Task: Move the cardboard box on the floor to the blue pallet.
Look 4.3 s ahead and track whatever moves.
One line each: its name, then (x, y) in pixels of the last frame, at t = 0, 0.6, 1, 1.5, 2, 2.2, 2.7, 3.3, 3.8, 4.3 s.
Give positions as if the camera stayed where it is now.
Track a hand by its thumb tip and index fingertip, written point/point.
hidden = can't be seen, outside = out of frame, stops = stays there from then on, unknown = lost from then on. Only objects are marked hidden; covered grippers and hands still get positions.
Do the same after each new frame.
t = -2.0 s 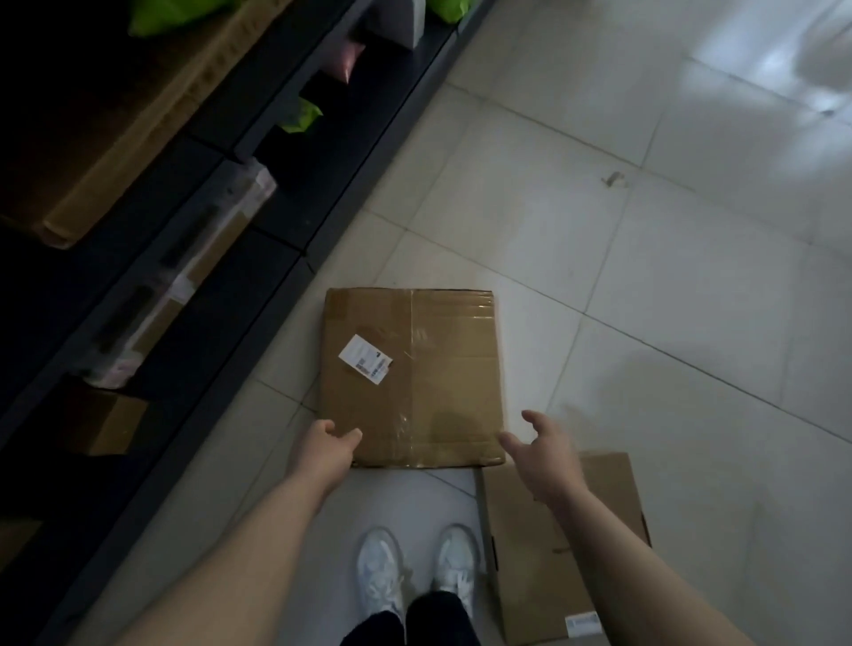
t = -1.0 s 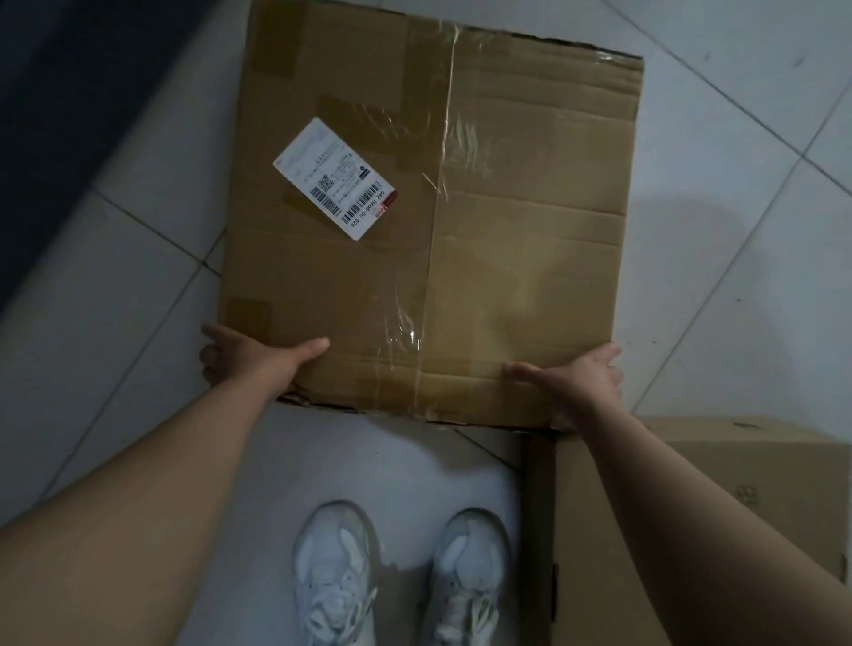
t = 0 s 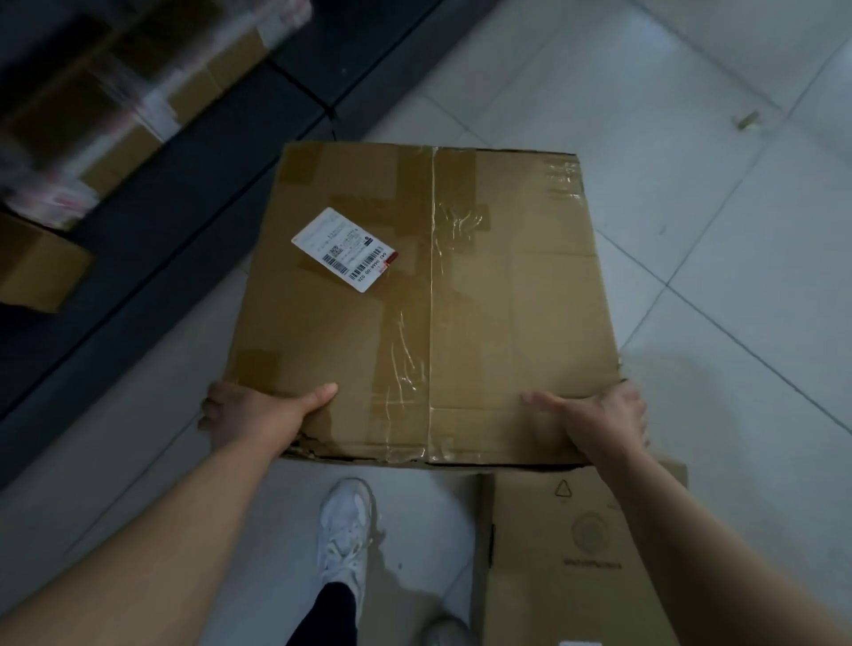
large taped cardboard box with shipping label: (429, 296) outside hidden hidden hidden hidden hidden hidden hidden hidden
left hand: (333, 384)/(221, 390) outside outside unknown
right hand: (525, 390)/(618, 387) (469, 621)/(603, 520) outside unknown

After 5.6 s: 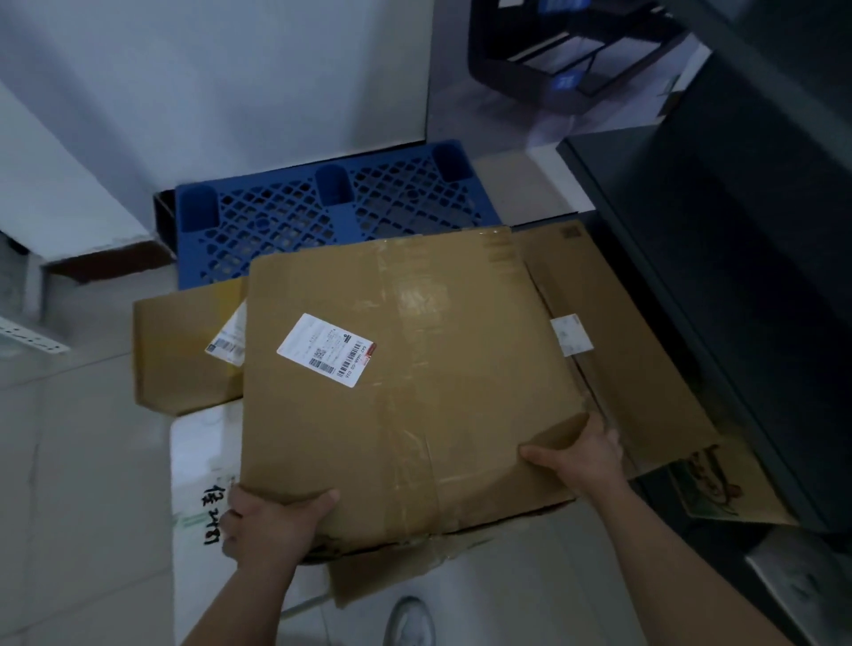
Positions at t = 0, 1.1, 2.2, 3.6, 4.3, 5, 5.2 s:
large taped cardboard box with shipping label: (406, 384) (308, 422) (323, 426) hidden hidden hidden hidden
left hand: (334, 492)/(234, 492) (236, 567)/(129, 581) (236, 551)/(139, 556) unknown
right hand: (518, 449)/(593, 413) (416, 491)/(489, 435) (425, 496)/(501, 439) unknown

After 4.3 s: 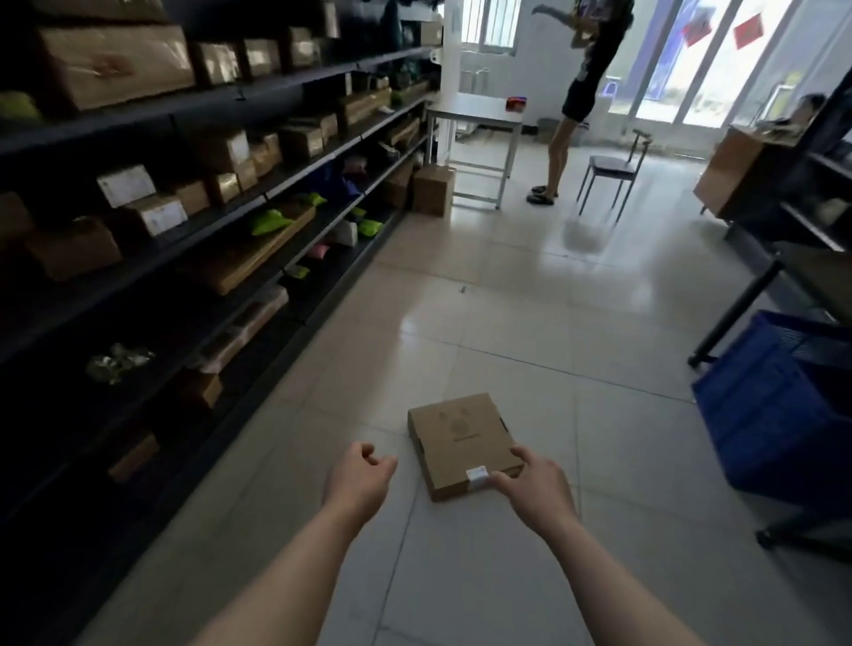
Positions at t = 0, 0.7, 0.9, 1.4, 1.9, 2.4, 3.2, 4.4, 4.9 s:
flat cardboard box with printed logos: (462, 440) (462, 440) (462, 440) (462, 440) (463, 437) (459, 430) (368, 365) hidden hidden
left hand: (393, 455)/(371, 449) (453, 357)/(440, 362) (466, 354)/(450, 362) (461, 403)/(447, 411) (444, 456)/(423, 465) (442, 448)/(422, 463) (379, 413)/(361, 451) unknown
right hand: (487, 475)/(508, 451) (526, 377)/(543, 374) (535, 366)/(547, 364) (519, 403)/(527, 402) (497, 449)/(510, 446) (488, 436)/(506, 440) (419, 341)/(428, 325) outside unknown

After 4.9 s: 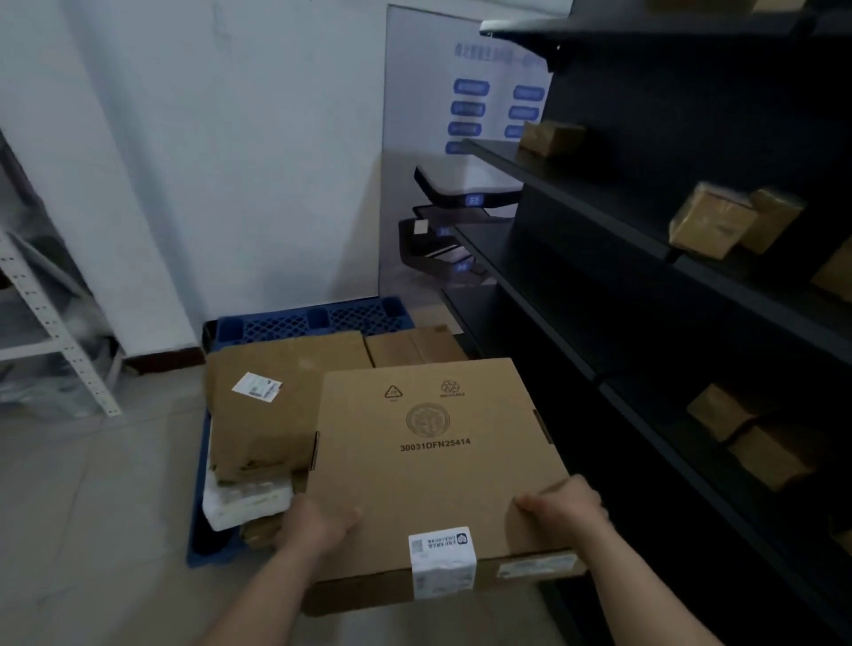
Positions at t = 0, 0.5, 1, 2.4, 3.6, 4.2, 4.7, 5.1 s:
flat cardboard box with printed logos: (434, 459) (429, 368) (441, 344) (432, 371) stops
left hand: (364, 505)/(324, 504) (379, 396)/(356, 397) (400, 368)/(380, 371) (411, 397)/(390, 398) (371, 437)/(352, 416) (362, 443)/(347, 429) (355, 446)/(354, 462) (344, 431)/(340, 439)
right hand: (509, 494)/(562, 493) (481, 383)/(518, 387) (486, 351)/(508, 357) (475, 387)/(490, 377) (387, 427)/(402, 400) stops

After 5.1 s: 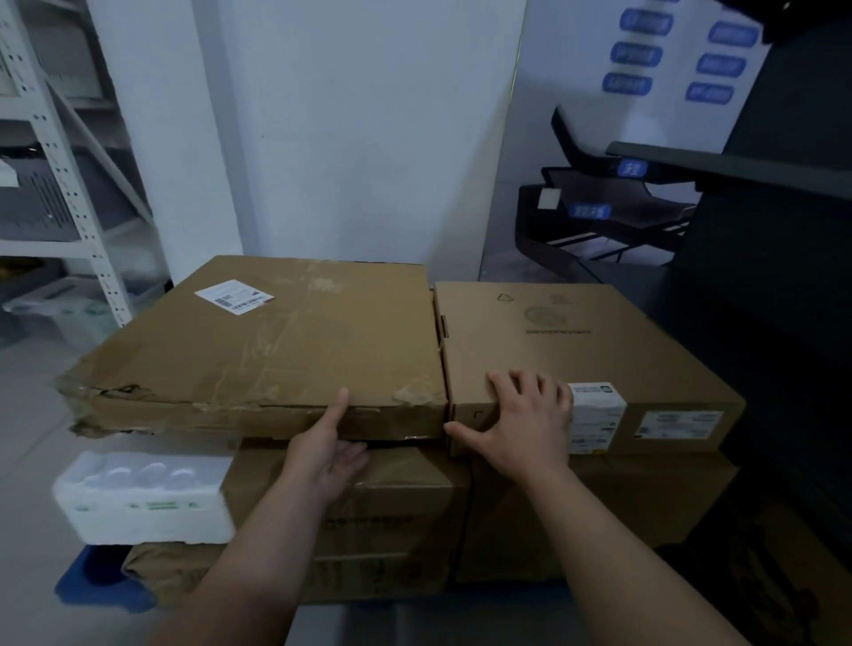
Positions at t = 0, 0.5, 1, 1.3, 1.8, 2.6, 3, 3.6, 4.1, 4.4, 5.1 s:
large taped cardboard box with shipping label: (293, 330) (293, 322) (294, 333) (290, 332) (289, 341) (278, 349) (278, 349) (278, 349) (278, 349) (278, 349) (278, 495)
flat cardboard box with printed logos: (563, 340) (563, 340) (563, 340) (563, 340) (563, 340) (563, 340) (554, 336) (568, 348) (412, 283) (324, 292) (312, 314)
left hand: (354, 394)/(349, 420) (349, 386)/(341, 405) (345, 406)/(341, 429) (329, 407)/(323, 432) (336, 421)/(340, 461) (441, 346)/(445, 349) (454, 345)/(457, 351) (497, 335)/(478, 339) (323, 259)/(279, 276) (211, 276)/(174, 286) (122, 307)/(118, 377)
right hand: (448, 421)/(488, 373) (453, 417)/(489, 365) (448, 412)/(489, 370) (447, 410)/(487, 373) (449, 408)/(489, 371) (453, 352)/(477, 334) (561, 351)/(592, 339) (648, 352)/(715, 367) (489, 293)/(547, 311) (400, 307)/(452, 323) (433, 324)/(408, 340)

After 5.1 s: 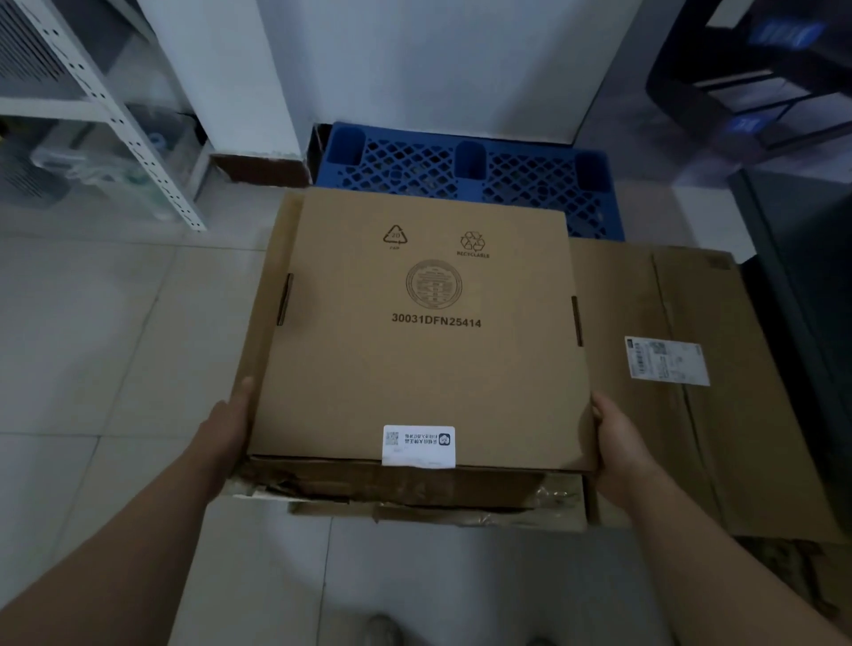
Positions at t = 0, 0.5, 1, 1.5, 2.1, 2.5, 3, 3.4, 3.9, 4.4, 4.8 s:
large taped cardboard box with shipping label: (406, 490) (406, 487) (541, 491) (631, 498) (688, 363) (688, 363) (688, 363) (683, 353) (660, 344) stops
flat cardboard box with printed logos: (430, 326) (430, 318) (603, 329) (738, 349) (646, 333) (396, 362) (403, 382) (407, 386) (414, 396) (420, 399) (421, 399)
left hand: (242, 363)/(247, 397) (253, 366)/(260, 390) (406, 369)/(392, 384) (575, 383)/(528, 397) (508, 384)/(484, 382) (220, 416)/(238, 431) (287, 429)/(284, 408) (325, 434)/(279, 404) (428, 487)/(388, 436) (463, 501)/(420, 458) (450, 514)/(425, 487)
right hand: (585, 391)/(550, 397) (587, 372)/(550, 385) (792, 388)/(733, 412) outside (825, 375)/(791, 369) (553, 400)/(536, 394) (533, 455)/(552, 426) (574, 491)/(580, 460) (627, 523)/(615, 508) (635, 536)/(620, 525) (632, 550)/(628, 537)

